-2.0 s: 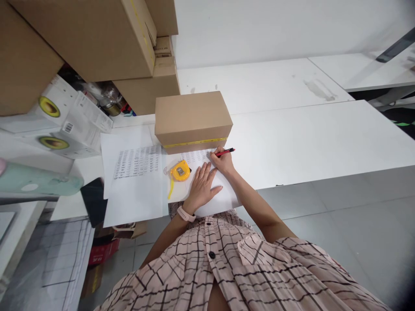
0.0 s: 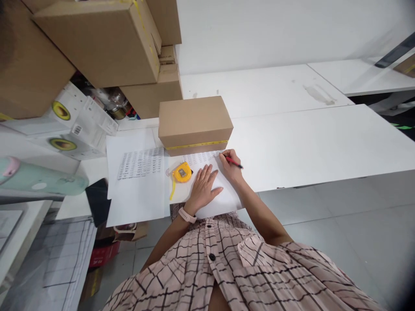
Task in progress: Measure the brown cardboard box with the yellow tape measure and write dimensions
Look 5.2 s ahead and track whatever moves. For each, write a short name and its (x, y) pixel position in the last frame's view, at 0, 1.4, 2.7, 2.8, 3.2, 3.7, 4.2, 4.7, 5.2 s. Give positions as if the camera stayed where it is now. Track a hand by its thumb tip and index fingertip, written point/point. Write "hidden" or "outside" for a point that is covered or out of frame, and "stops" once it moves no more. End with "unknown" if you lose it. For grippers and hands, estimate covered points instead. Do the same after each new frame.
brown cardboard box with yellow tape: (195, 125) (195, 125) (195, 125) (195, 125) (195, 125) (195, 125) (196, 124) (195, 111) (192, 110)
yellow tape measure: (183, 173) (153, 126) (160, 140) (183, 168) (201, 144) (201, 148) (157, 149) (180, 139) (217, 152)
red and black pen: (233, 162) (219, 173) stops
left hand: (221, 187)/(218, 171) (147, 119)/(147, 119) (165, 141)/(168, 133) (186, 170)/(191, 157) (198, 131)/(204, 136) (200, 138)/(207, 141) (158, 146)/(157, 140) (189, 138)/(180, 127) (221, 149)/(216, 144)
right hand: (223, 155)/(223, 157) (246, 106)/(250, 109) (223, 95)/(224, 103) (213, 97)/(215, 104) (197, 91)/(198, 97) (198, 84)/(199, 92) (233, 112)/(227, 110) (213, 79)/(208, 86) (209, 72)/(207, 88)

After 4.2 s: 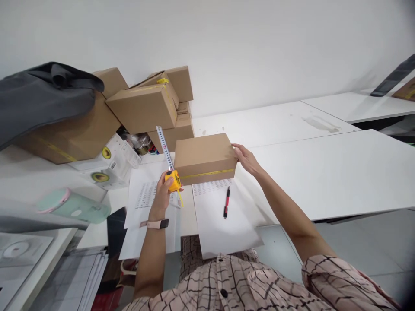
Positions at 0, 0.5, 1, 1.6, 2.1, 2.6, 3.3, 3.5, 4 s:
brown cardboard box with yellow tape: (205, 159) (204, 148) (202, 147) (201, 148) (205, 163) stops
yellow tape measure: (172, 181) (192, 172) (223, 182) (225, 184) (210, 216) (220, 248) (208, 208) (197, 201) (197, 201)
red and black pen: (226, 202) (226, 202) (226, 202) (226, 202) (226, 202) (226, 202) (234, 204) (237, 206) (245, 205)
left hand: (174, 178)/(173, 173) (199, 171)/(192, 162) (227, 180)/(223, 175) (231, 184)/(226, 177) (218, 223)/(209, 204) (226, 263)/(220, 229) (209, 214)/(209, 197) (213, 209)/(215, 195) (227, 208)/(223, 190)
right hand: (236, 147)/(231, 146) (217, 125)/(214, 129) (214, 121)/(214, 130) (209, 124)/(214, 132) (215, 153)/(220, 150) (255, 174)/(247, 183) (234, 203)/(231, 200) (239, 205)/(231, 200) (238, 205)/(241, 205)

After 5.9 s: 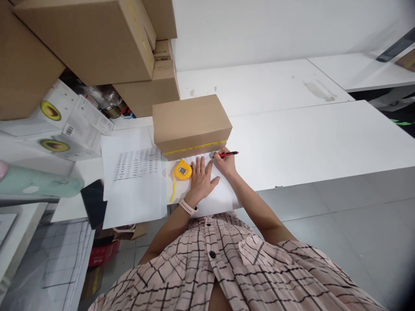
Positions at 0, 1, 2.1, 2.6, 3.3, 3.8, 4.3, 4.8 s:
yellow tape measure: (183, 170) (183, 170) (183, 170) (183, 170) (203, 177) (127, 122) (137, 121) (152, 142)
red and black pen: (226, 154) (228, 154) (227, 154) (225, 172) (221, 175) stops
left hand: (217, 178)/(211, 161) (217, 177)/(211, 162) (217, 177)/(211, 161) (209, 175)/(211, 168) (205, 182)/(200, 165) (119, 114)/(123, 117) unknown
right hand: (215, 154)/(220, 157) (217, 153)/(221, 156) (217, 153)/(221, 156) (231, 171)/(222, 166) (220, 165)/(213, 164) (232, 96)/(238, 97) (216, 105)/(221, 111) (217, 92)/(223, 101)

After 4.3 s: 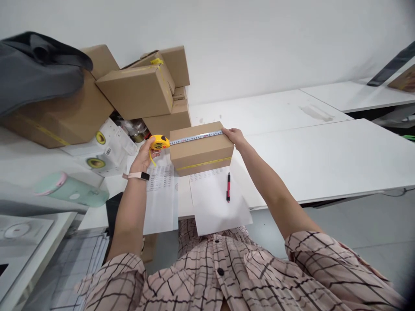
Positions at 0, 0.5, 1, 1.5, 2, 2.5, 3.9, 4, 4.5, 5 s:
brown cardboard box with yellow tape: (202, 149) (202, 149) (202, 149) (202, 149) (202, 149) (204, 145) (196, 136) (196, 137) (197, 148) (197, 148)
yellow tape measure: (160, 143) (171, 158) (208, 161) (212, 165) (178, 176) (167, 150) (219, 173) (215, 179) (206, 212) (211, 209)
right hand: (222, 129)/(226, 133) (222, 119)/(227, 125) unknown

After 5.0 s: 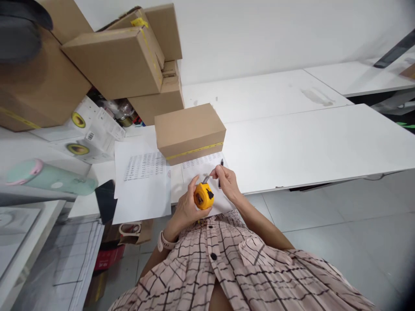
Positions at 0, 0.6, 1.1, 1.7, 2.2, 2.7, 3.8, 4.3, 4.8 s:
yellow tape measure: (204, 196) (188, 174) (184, 174) stops
red and black pen: (220, 173) (222, 174) (222, 179) (230, 157) (228, 154) (227, 155) (229, 154) stops
left hand: (209, 207)/(197, 176) (191, 179)/(190, 164) (220, 180)/(216, 165) stops
right hand: (219, 165)/(216, 179) (226, 172)/(221, 170) (226, 171)/(225, 173) (218, 154)/(219, 156) (217, 154)/(222, 158) stops

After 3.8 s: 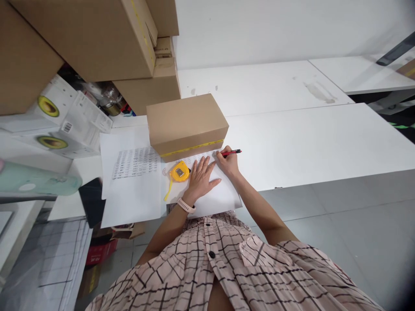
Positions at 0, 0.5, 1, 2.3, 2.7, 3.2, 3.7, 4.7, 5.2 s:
yellow tape measure: (180, 172) (180, 172) (180, 172) (183, 171) (200, 176) (117, 127) (133, 127) (129, 125) (134, 127)
red and black pen: (230, 152) (230, 152) (231, 152) (210, 173) stops
right hand: (217, 152)/(223, 156) (218, 153)/(222, 156) (219, 152)/(223, 156) (230, 168)/(223, 162) (222, 159)/(212, 171) (227, 95)/(227, 104) (211, 106)/(214, 113) (211, 106)/(215, 118) (211, 106)/(215, 118)

